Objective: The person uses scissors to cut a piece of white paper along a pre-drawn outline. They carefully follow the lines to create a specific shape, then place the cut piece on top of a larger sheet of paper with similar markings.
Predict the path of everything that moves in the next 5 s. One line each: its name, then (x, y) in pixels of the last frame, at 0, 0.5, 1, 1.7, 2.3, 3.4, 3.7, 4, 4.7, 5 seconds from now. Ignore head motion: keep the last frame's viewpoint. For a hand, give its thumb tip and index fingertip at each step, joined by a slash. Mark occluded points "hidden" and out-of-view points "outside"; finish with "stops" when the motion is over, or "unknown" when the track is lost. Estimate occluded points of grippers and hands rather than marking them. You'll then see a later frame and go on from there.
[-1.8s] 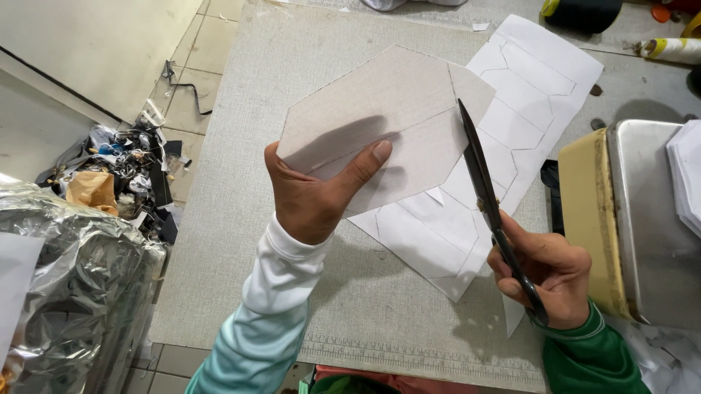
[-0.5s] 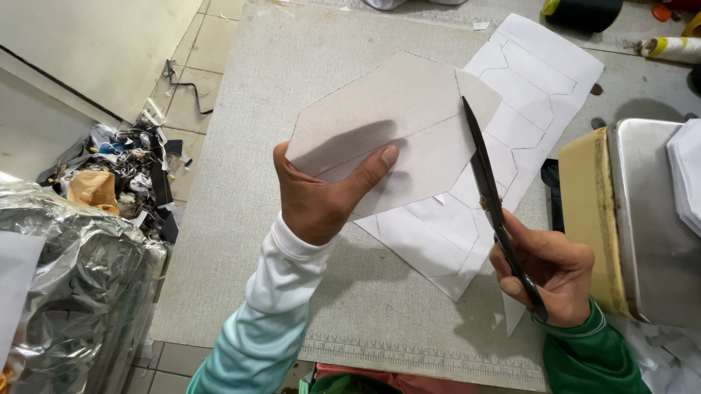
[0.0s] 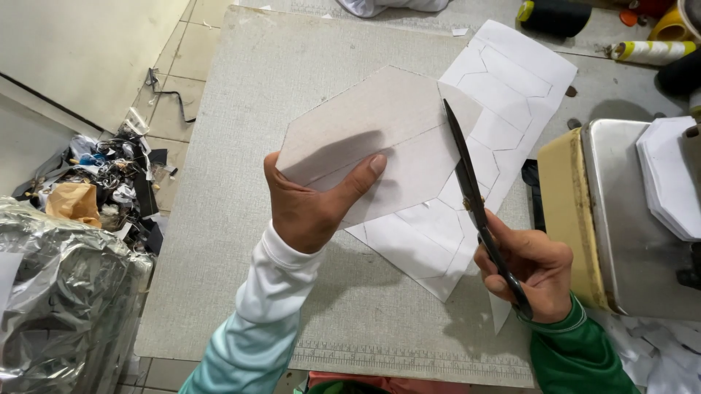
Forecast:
black tailor's scissors: (475, 206) (474, 204) (477, 202) (478, 201) (480, 197) (536, 165) (525, 173) (535, 169) (492, 190) (454, 226)
white paper pattern piece: (375, 144) (373, 142) (386, 150) (385, 151) (389, 157) (427, 224) (441, 251) (467, 216) (413, 238) (349, 236)
left hand: (382, 165)/(361, 144) (382, 162)/(361, 144) (391, 171)/(365, 145) (392, 174)/(364, 151) (396, 180)/(366, 154) (390, 217)/(389, 179) (429, 240)/(451, 185) (446, 232)/(427, 120) (417, 208)/(410, 198) (365, 203)/(356, 204)
right hand: (487, 281)/(489, 213) (482, 278)/(487, 212) (487, 279)/(492, 211) (486, 280)/(494, 214) (483, 277)/(493, 209) (523, 250)/(545, 179) (519, 259)/(534, 185) (503, 236)/(541, 180) (510, 270)/(507, 197) (488, 302)/(470, 228)

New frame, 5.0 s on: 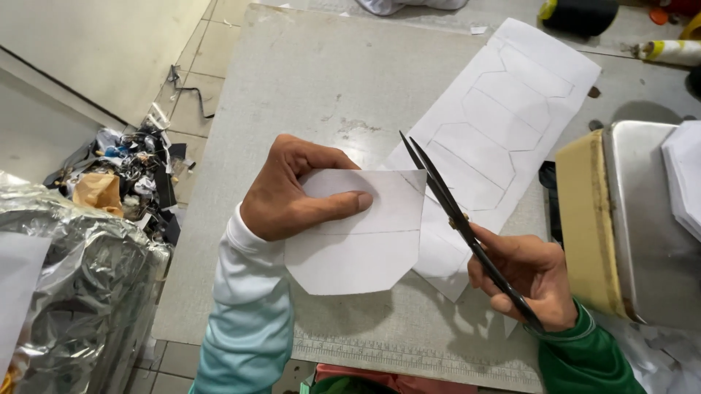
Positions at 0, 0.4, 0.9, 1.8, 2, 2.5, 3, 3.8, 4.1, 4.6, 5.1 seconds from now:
black tailor's scissors: (461, 224) (452, 235) (447, 237) (449, 240) (448, 236) (448, 236) (448, 235) (473, 202) (490, 177) (474, 190) (466, 207)
white paper pattern piece: (355, 230) (341, 227) (339, 229) (340, 231) (337, 230) (335, 228) (335, 228) (384, 177) (406, 124) (359, 95) (350, 69)
left hand: (371, 198)/(363, 198) (353, 190)/(348, 194) (355, 195)/(348, 199) (358, 197)/(357, 197) (357, 196)/(356, 197) (355, 196)/(353, 194) (353, 196)/(352, 197) (373, 158)/(373, 150) (372, 130)/(350, 128) (326, 106)/(328, 125) (357, 121)/(300, 61)
right hand: (493, 300)/(477, 226) (493, 309)/(467, 237) (490, 312)/(461, 237) (484, 311)/(462, 236) (485, 311)/(461, 235) (482, 308)/(461, 233) (482, 309)/(462, 235) (483, 268)/(487, 204) (502, 248)/(505, 187) (489, 258)/(490, 197) (492, 282)/(484, 209)

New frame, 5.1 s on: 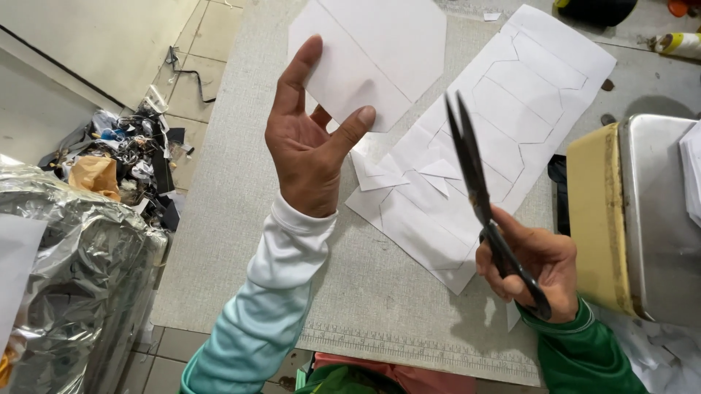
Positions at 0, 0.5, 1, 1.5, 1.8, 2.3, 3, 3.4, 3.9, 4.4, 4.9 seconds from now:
black tailor's scissors: (482, 206) (470, 218) (467, 218) (468, 216) stops
white paper pattern piece: (368, 57) (384, 69) (381, 68) (379, 73) (380, 73) (380, 72) (386, 75) (397, 78) (396, 78) (403, 80) (411, 83)
left hand: (373, 113)/(314, 46) (389, 125)/(329, 50) (385, 129)/(324, 50) (388, 130)/(324, 48) (387, 130)/(324, 46) (386, 126)/(323, 50) (386, 125)/(326, 55) (396, 130)/(340, 52) (393, 129)/(337, 51) (401, 134)/(348, 57) (407, 137)/(355, 58)
right hand: (506, 285)/(500, 209) (497, 297)/(485, 222) (493, 297)/(484, 226) (488, 293)/(486, 223) (492, 295)/(485, 224) (486, 291)/(483, 222) (486, 289)/(486, 223) (490, 288)/(490, 220) stops

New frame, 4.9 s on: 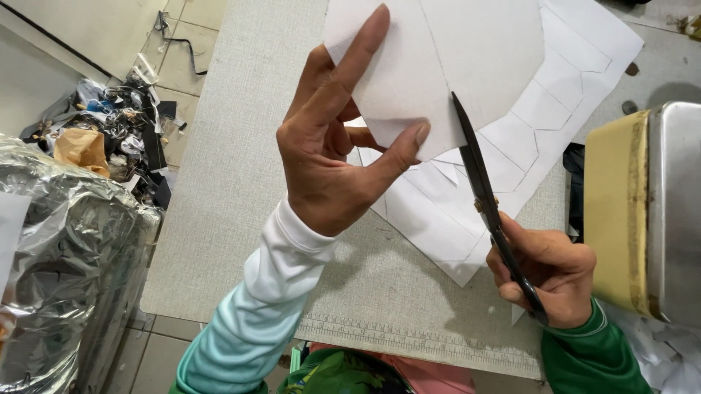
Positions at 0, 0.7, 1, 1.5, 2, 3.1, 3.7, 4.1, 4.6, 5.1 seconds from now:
black tailor's scissors: (486, 207) (488, 206) (491, 206) (491, 205) (495, 203) (497, 202) (505, 200) (505, 199) (508, 200) (499, 207)
white paper pattern piece: (438, 61) (446, 66) (455, 70) (459, 70) (471, 74) (481, 81) (493, 84) (493, 85) (500, 85) (488, 102)
left hand: (428, 125)/(374, 28) (439, 132)/(383, 40) (445, 139)/(398, 50) (449, 142)/(405, 52) (458, 153)/(420, 70) (467, 159)/(436, 74) (473, 163)/(448, 84) (472, 165)/(446, 88) (475, 165)/(451, 85) (433, 130)/(421, 80)
right hand: (502, 290)/(508, 215) (501, 292)/(508, 216) (503, 293)/(511, 217) (500, 292)/(511, 215) (503, 290)/(512, 214) (504, 293)/(515, 215) (509, 291)/(520, 215) (508, 289)/(522, 213) (513, 289)/(525, 211) (512, 294)/(517, 216)

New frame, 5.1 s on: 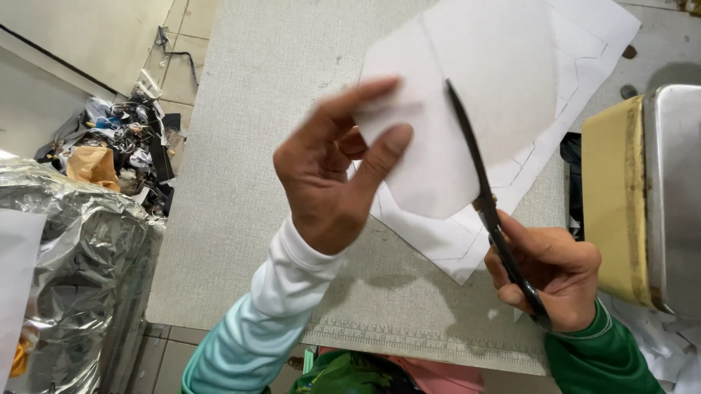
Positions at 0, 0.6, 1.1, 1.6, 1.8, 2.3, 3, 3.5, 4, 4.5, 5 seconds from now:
black tailor's scissors: (486, 205) (469, 214) (483, 241) (490, 243) (493, 242) (487, 235) (489, 235) (489, 234) (492, 235) stops
white paper pattern piece: (455, 104) (407, 129) (416, 149) (425, 153) (426, 153) (416, 157) (429, 166) (429, 164) (436, 171) (429, 175) (427, 188)
left hand: (403, 135)/(386, 86) (379, 118)/(386, 118) (402, 143)/(364, 180) (409, 148)/(359, 183) (410, 149)/(364, 185) (404, 147)/(362, 182) (415, 158)/(373, 187) (417, 154)/(394, 175) (428, 162)/(404, 181) (428, 162)/(391, 190) (433, 172)/(400, 196)
right hand: (502, 292)/(506, 213) (493, 297)/(485, 221) (504, 305)/(498, 235) (502, 309)/(499, 234) (504, 309)/(501, 236) (498, 307)/(499, 232) (506, 314)/(501, 234) (504, 310)/(502, 233) (510, 308)/(502, 230) (504, 308)/(505, 233) (509, 313)/(504, 232)

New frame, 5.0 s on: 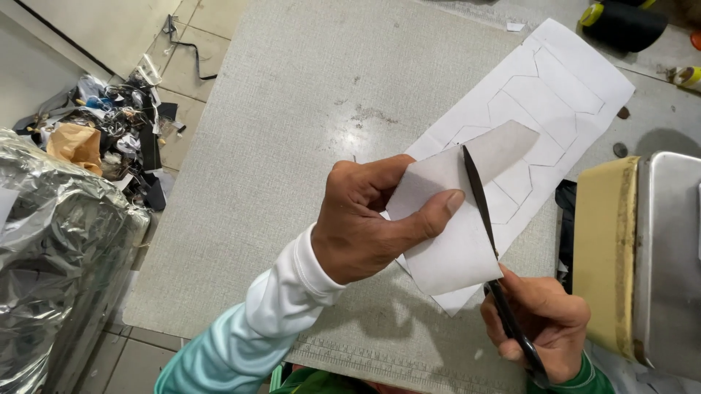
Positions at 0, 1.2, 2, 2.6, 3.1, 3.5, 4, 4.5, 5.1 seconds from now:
black tailor's scissors: (494, 268) (517, 197) (438, 239) (450, 254) stops
white paper pattern piece: (446, 217) (352, 179) (351, 202) (479, 195) (451, 179) (438, 172) (437, 173) (441, 179) (434, 246)
white paper pattern half: hidden (519, 195) (519, 195) (519, 195) (525, 170) (522, 178) stops
left hand: (454, 202)/(416, 221) (345, 148)/(323, 160) (349, 192)/(360, 177) (445, 190)/(458, 136) (425, 140)/(425, 135) (409, 131)/(406, 130) (410, 132)/(407, 130) (422, 141)/(419, 137) (448, 204)/(444, 201)
right hand: (503, 347)/(504, 266) (491, 256)/(534, 212) (458, 285)/(450, 251) (509, 231)/(506, 226) (512, 202)/(509, 203) (517, 221)/(521, 229) (508, 221)/(517, 241) (508, 221)/(517, 243) (518, 223)/(548, 241)

